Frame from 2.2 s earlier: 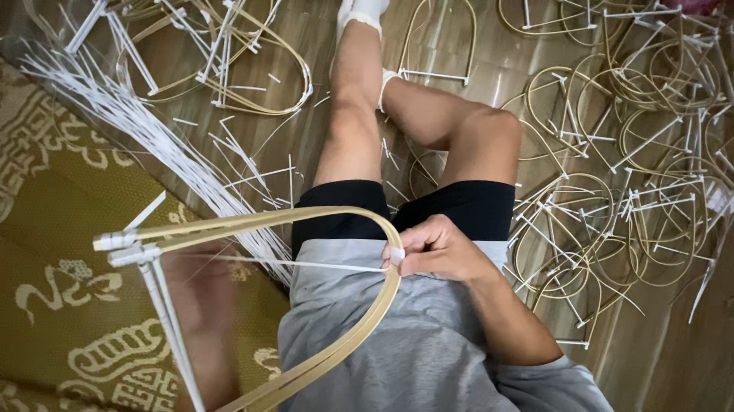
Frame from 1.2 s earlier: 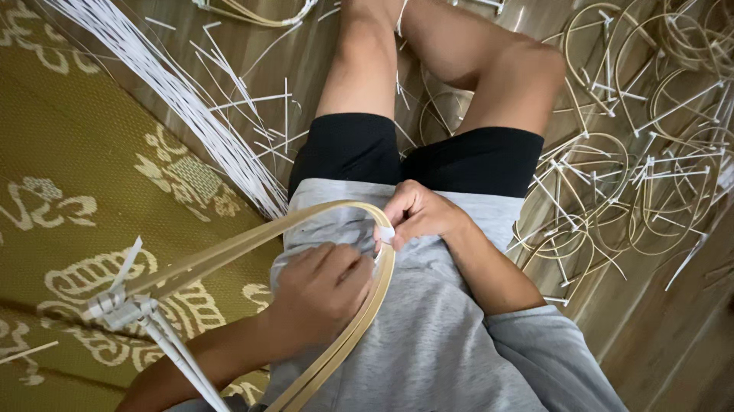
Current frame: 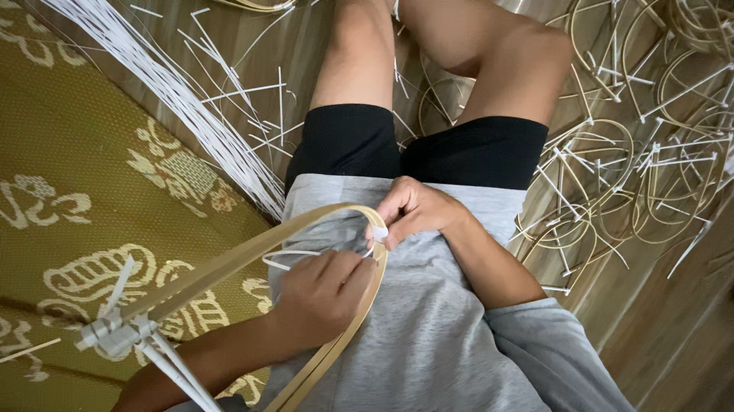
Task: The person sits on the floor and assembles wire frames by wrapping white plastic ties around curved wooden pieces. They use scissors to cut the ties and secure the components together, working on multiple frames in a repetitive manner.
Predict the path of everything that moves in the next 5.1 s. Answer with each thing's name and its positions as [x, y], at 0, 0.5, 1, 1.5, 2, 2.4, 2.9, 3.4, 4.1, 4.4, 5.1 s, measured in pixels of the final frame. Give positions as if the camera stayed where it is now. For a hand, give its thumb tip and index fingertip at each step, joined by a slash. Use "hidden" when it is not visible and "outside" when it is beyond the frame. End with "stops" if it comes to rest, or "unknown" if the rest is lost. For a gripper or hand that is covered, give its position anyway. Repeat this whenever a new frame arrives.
curved wooden frame with white crossbars: [273, 237] [266, 241] [268, 243] [268, 238] [264, 240] [267, 244] [264, 240] [265, 243] [264, 247] stops
left hand: [368, 278]/[370, 260] [379, 259]/[376, 249] [377, 265]/[378, 250] [378, 258]/[378, 246] [378, 254]/[375, 246] [373, 265]/[374, 249] [373, 266]/[378, 251] [373, 256]/[370, 253] [371, 257]/[368, 256] [370, 257]/[369, 252] [365, 261]/[362, 257]
right hand: [389, 249]/[370, 235] [389, 246]/[371, 232] [387, 249]/[367, 235] [384, 248]/[367, 234] [385, 249]/[366, 235] [382, 249]/[362, 235] [383, 250]/[363, 236] [380, 249]/[361, 236] [377, 251]/[358, 235] [376, 251]/[357, 237] [376, 249]/[353, 232]

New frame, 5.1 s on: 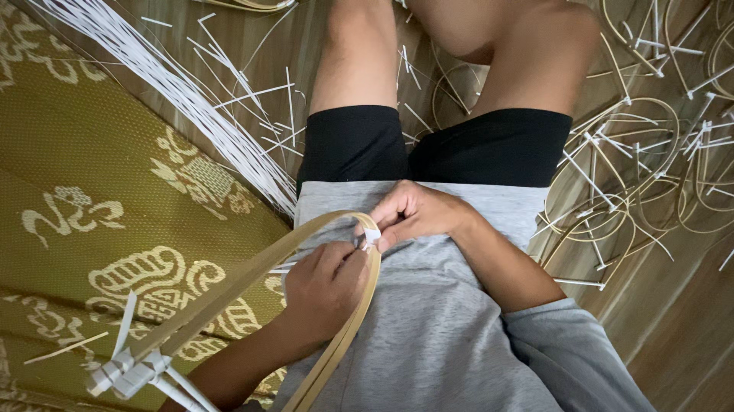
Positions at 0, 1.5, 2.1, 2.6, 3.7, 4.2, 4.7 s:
curved wooden frame with white crossbars: [266, 256] [265, 259] [264, 251] [263, 248] [263, 253] [254, 245] [252, 254]
white plastic tie: [282, 269] [281, 271] [283, 272] [283, 267] [342, 301] [338, 290] [230, 222]
left hand: [367, 261]/[363, 259] [365, 260]/[361, 260] [362, 273]/[362, 265] [365, 263]/[358, 272] [346, 242]/[345, 234] [332, 222]/[333, 220] [118, 200]/[120, 207]
right hand: [382, 247]/[357, 230] [377, 250]/[352, 232] [377, 252]/[351, 234] [375, 251]/[350, 233] [371, 249]/[347, 234] [369, 249]/[349, 237] [362, 254]/[341, 244]

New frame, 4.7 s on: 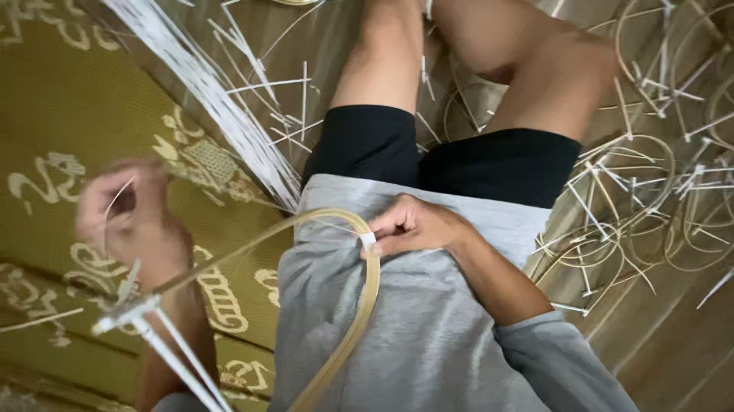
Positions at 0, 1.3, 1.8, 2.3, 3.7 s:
curved wooden frame with white crossbars: [264, 236] [230, 104] [326, 85] [369, 107] [437, 130]
white plastic tie: [247, 201] hidden hidden hidden [406, 250]
black-handled scissors: hidden hidden hidden [491, 238] [481, 297]
left hand: [140, 165]/[142, 172] [132, 171]/[165, 175] [215, 170]/[250, 181] [312, 172]/[337, 184] [458, 226]/[460, 224]
right hand: [373, 249]/[353, 237] [615, 173]/[599, 162] [483, 207]/[486, 207] [479, 249]/[483, 247] [474, 312]/[470, 323]

